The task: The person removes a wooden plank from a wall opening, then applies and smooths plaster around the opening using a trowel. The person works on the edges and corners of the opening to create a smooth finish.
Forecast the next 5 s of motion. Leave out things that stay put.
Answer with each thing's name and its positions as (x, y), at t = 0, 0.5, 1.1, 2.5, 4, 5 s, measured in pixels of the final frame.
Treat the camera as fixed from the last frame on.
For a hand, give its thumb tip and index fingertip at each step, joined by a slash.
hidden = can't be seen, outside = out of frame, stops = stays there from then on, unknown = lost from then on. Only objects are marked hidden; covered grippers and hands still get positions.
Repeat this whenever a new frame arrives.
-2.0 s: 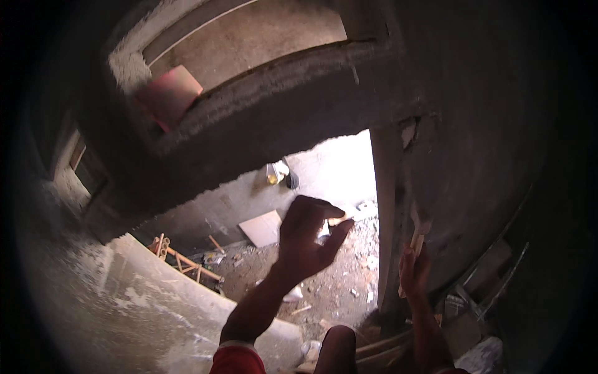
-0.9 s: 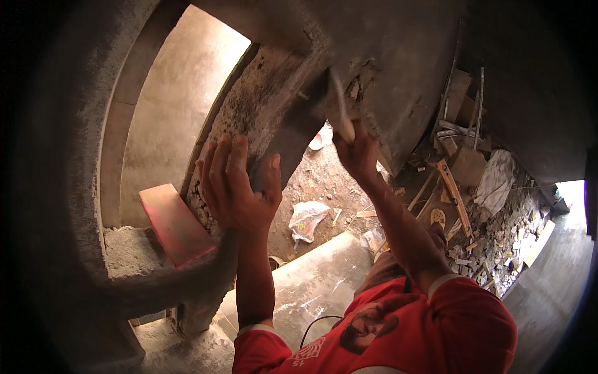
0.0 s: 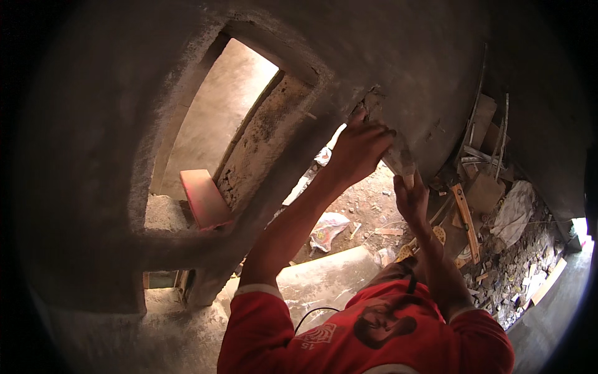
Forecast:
hatchet with wooden handle: (406, 173) (335, 124) (322, 127) (232, 65) (241, 72) (269, 53)
left hand: (381, 147)/(383, 139) (282, 111)/(273, 100) (291, 111)/(282, 101) (265, 124)/(252, 109) (288, 115)/(273, 96) (281, 116)/(275, 98)
right hand: (393, 178)/(401, 175) (334, 133)/(344, 125) (311, 134)/(325, 121) (224, 95)/(255, 77) (228, 94)/(259, 76) (257, 83)/(283, 72)

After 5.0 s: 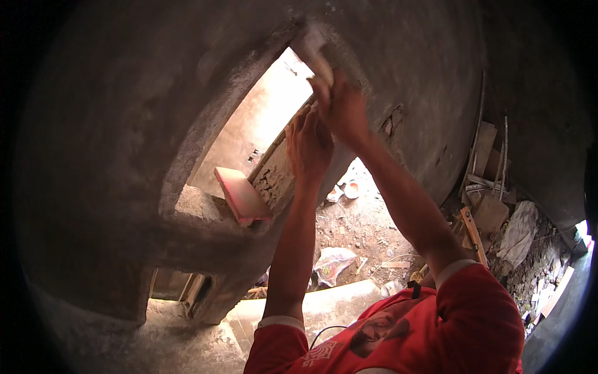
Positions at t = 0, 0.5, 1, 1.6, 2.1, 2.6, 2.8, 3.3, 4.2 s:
hatchet with wooden handle: (320, 65) (303, 89) (315, 71) (297, 74) (301, 71) (313, 65) (325, 61) (326, 56) (318, 71)
left hand: (324, 123)/(318, 108) (330, 127)/(320, 112) (329, 131)/(317, 116) (317, 120)/(310, 112) (280, 135)/(278, 123) (287, 137)/(284, 123) (293, 137)/(291, 123) (298, 136)/(297, 124) (304, 137)/(303, 125)
right hand: (308, 89)/(329, 84) (295, 101)/(318, 94) (297, 98)/(320, 93) (284, 94)/(308, 93) (287, 93)/(306, 94) (297, 84)/(318, 84) (308, 78)/(326, 85) (304, 75)/(324, 81) (308, 87)/(327, 88)

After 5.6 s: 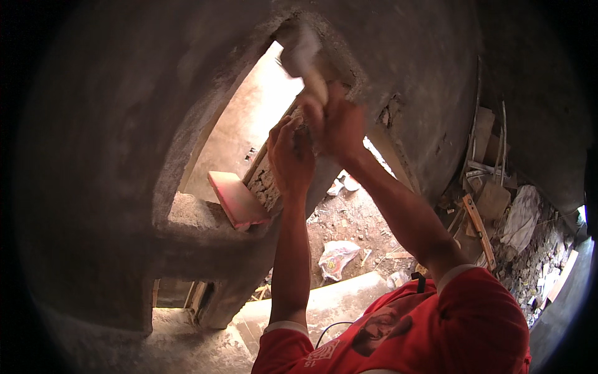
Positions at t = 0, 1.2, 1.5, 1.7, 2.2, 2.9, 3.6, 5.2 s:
hatchet with wooden handle: (313, 80) (319, 68) (312, 77) (315, 69) (333, 61) (323, 75) (393, 14) (323, 2)
left hand: (298, 134)/(298, 121) (300, 135)/(300, 122) (300, 137)/(302, 124) (299, 138)/(299, 124) (300, 136)/(300, 123) (301, 136)/(302, 123) (304, 135)/(301, 123) (310, 107)/(303, 98)
right hand: (304, 96)/(323, 94) (302, 95)/(319, 91) (299, 89)/(318, 90) (302, 91)/(319, 91) (314, 84)/(328, 84) (309, 97)/(326, 95) (402, 32)/(393, 9) (352, 15)/(321, 3)

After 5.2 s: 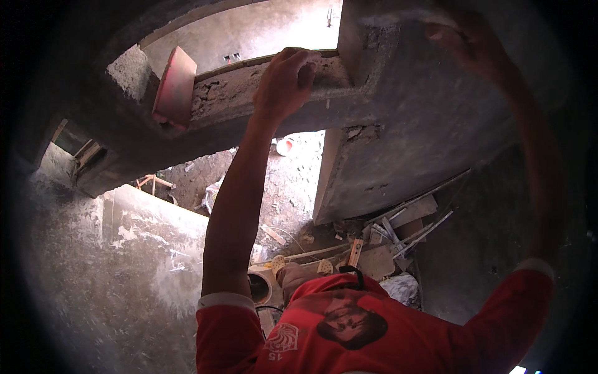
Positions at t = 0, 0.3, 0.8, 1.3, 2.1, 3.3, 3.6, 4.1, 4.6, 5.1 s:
hatchet with wooden handle: (419, 16) (411, 51) (407, 8) (405, 42) (404, 31) (397, 31) (405, 23) (393, 49) (401, 24) (397, 56)
right hand: (425, 48)/(417, 15) (431, 64)/(422, 41) (415, 39)/(405, 8) (423, 55)/(415, 22) (420, 52)/(416, 19) (417, 49)/(410, 16) (418, 52)/(413, 22) (418, 61)/(415, 39) (421, 55)/(408, 30) (422, 54)/(418, 34)

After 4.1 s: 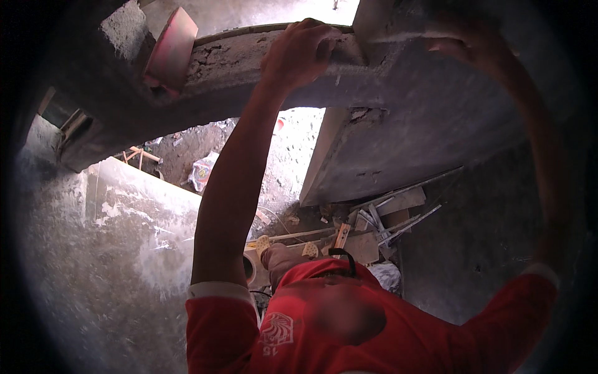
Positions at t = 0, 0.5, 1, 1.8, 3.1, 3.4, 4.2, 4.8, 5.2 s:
hatchet with wooden handle: (413, 35) (428, 12) (415, 43) (429, 28) (416, 68) (413, 55) (411, 56) (425, 23) (425, 27)
left hand: (324, 43)/(333, 30) (326, 43)/(332, 30) (328, 44)/(334, 32) (329, 43)/(333, 31) (332, 44)/(337, 37) (338, 47)/(340, 36) (332, 43)/(338, 31) (338, 55)/(343, 45) (342, 48)/(341, 45)
right hand: (437, 51)/(436, 30) (445, 45)/(434, 19) (441, 45)/(439, 25) (438, 55)/(437, 31) (434, 66)/(430, 40) (432, 61)/(429, 33) (422, 55)/(423, 35) (441, 55)/(435, 31) (435, 54)/(432, 26)

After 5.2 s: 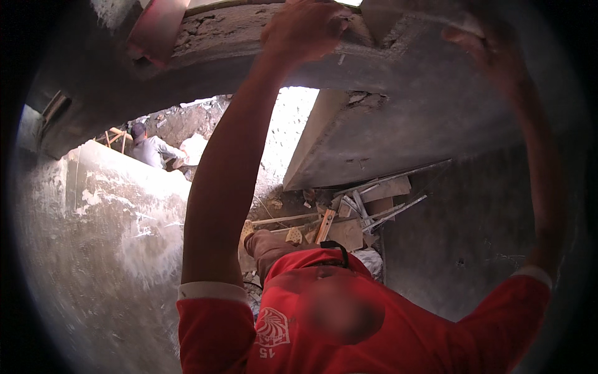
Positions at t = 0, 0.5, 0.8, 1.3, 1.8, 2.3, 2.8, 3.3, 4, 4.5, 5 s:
hatchet with wooden handle: (439, 18) (425, 39) (433, 31) (429, 58) (440, 31) outside outside outside (447, 109) (370, 246) (364, 249)
left hand: (349, 28)/(346, 24) (343, 24)/(347, 17) (342, 29)/(348, 22) (344, 25)/(340, 11) (342, 25)/(341, 13) (342, 25)/(342, 13) (338, 27)/(338, 15) (338, 25)/(339, 13) (367, 11)/outside (421, 33)/outside (393, 26)/outside
right hand: (446, 46)/(446, 18) (440, 44)/(439, 17) (446, 43)/(449, 19) (446, 60)/(442, 36) (461, 50)/(456, 28) (464, 32)/(460, 9) (480, 25)/(479, 6) (490, 14)/outside (453, 121)/(460, 106) (362, 256)/(366, 259) (355, 254)/(356, 259)

